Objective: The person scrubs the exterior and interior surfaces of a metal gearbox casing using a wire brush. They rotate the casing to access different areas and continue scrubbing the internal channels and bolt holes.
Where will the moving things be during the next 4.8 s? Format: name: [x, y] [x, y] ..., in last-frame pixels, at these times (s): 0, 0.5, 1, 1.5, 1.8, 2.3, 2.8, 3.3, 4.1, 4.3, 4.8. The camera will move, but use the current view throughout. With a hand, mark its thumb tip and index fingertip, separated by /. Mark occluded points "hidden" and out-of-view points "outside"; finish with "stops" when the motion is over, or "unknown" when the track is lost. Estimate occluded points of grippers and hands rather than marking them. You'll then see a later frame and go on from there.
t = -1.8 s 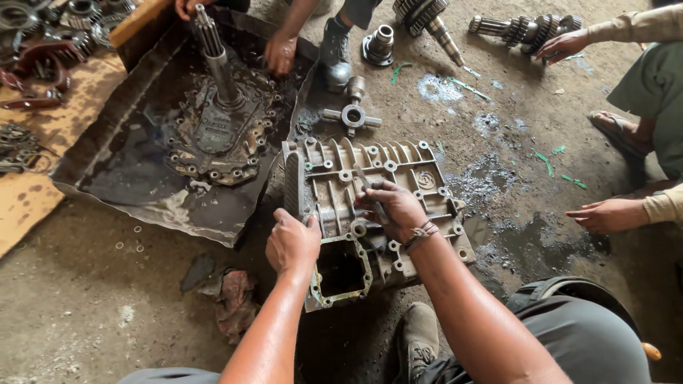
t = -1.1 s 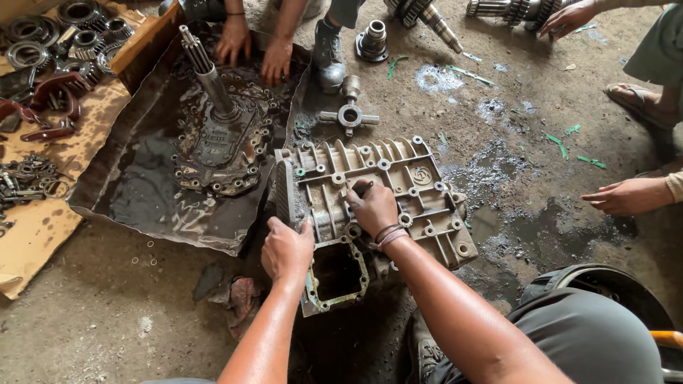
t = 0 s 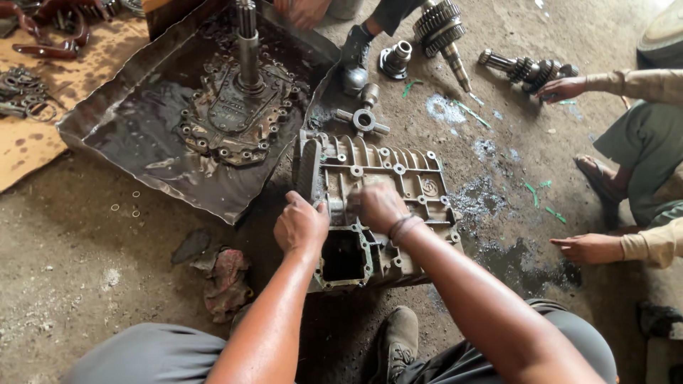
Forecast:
wire brush: [308, 177] [306, 175] [304, 174] [303, 170] [280, 178] [266, 185] [270, 196] [264, 197] stops
thin flat metal scraper blade: [354, 199] [355, 202] [352, 206] [456, 166] [450, 167] [439, 149] [401, 140] [400, 134] [388, 150] [380, 142] [378, 145]
left hand: [321, 204]/[300, 203] [320, 202]/[299, 200] [321, 200]/[296, 203] [319, 198]/[284, 200] [296, 204]/[260, 205] [285, 208]/[250, 210] [288, 215]/[247, 212] [284, 219]/[242, 214] stops
right hand: [357, 201]/[350, 200] [360, 211]/[349, 208] [360, 210]/[351, 209] [444, 174]/[444, 175] [435, 172]/[434, 175] [429, 152]/[427, 156] [396, 147]/[393, 148] [396, 138]/[392, 138] [395, 140]/[388, 140] [382, 153]/[379, 151] [381, 154]/[378, 151]

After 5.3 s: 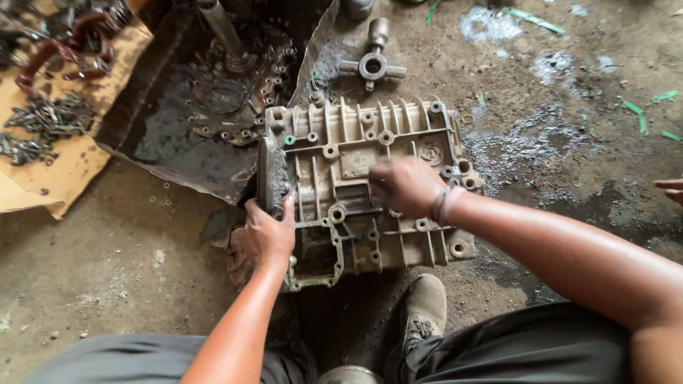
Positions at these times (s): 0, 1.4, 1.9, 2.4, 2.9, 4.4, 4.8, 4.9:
wire brush: [272, 181] [240, 156] [375, 137] [384, 189] [393, 240] [441, 229] [434, 169] [419, 153]
thin flat metal scraper blade: [372, 190] [496, 156] [499, 161] [494, 165] [486, 176] [495, 161] [445, 210] [432, 186]
left hand: [289, 200]/[255, 203] [255, 190]/[231, 193] [362, 180]/[344, 168] [383, 233]/[356, 225] [412, 278]/[407, 288] [441, 274]/[432, 272] [427, 196]/[434, 196] [425, 170]/[427, 176]
right hand: [373, 186]/[383, 185] [504, 168]/[502, 163] [489, 189]/[489, 187] [490, 182]/[488, 181] [485, 192]/[483, 184] [490, 174]/[488, 178] [441, 219]/[436, 213] [430, 208]/[424, 202]

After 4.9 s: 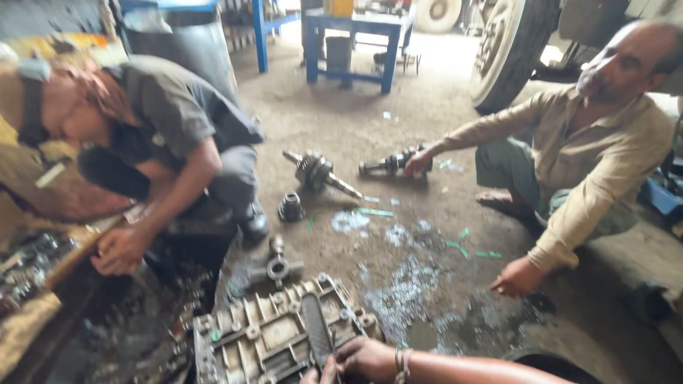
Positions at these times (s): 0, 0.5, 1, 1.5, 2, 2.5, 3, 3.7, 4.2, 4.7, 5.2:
wire brush: [317, 333] [314, 321] [309, 302] [329, 286] [338, 269] [340, 274] [360, 303] [359, 376] outside [317, 336] [293, 337]
thin flat metal scraper blade: [335, 354] hidden hidden hidden [290, 335] [286, 342] [282, 329] [276, 319] [265, 318] [253, 318] [242, 317]
left hand: [330, 346]/[335, 352] [329, 325]/[332, 332] [312, 320]/[313, 328] [307, 321]/[305, 329] [303, 320]/[299, 328] [298, 357]/[285, 339] [292, 323]/[293, 334] [258, 344]/[252, 354] [248, 343]/[244, 344] [239, 338]/[240, 336] [234, 348]/[236, 344]
right hand: [342, 375]/[336, 373] [322, 365]/[318, 345] [328, 339]/[333, 323] [341, 314]/[342, 306] [351, 301]/[351, 286] [358, 308]/[355, 293] [390, 333]/[382, 282] outside/[376, 373] outside [345, 373]/[336, 341] [318, 365]/[310, 339]

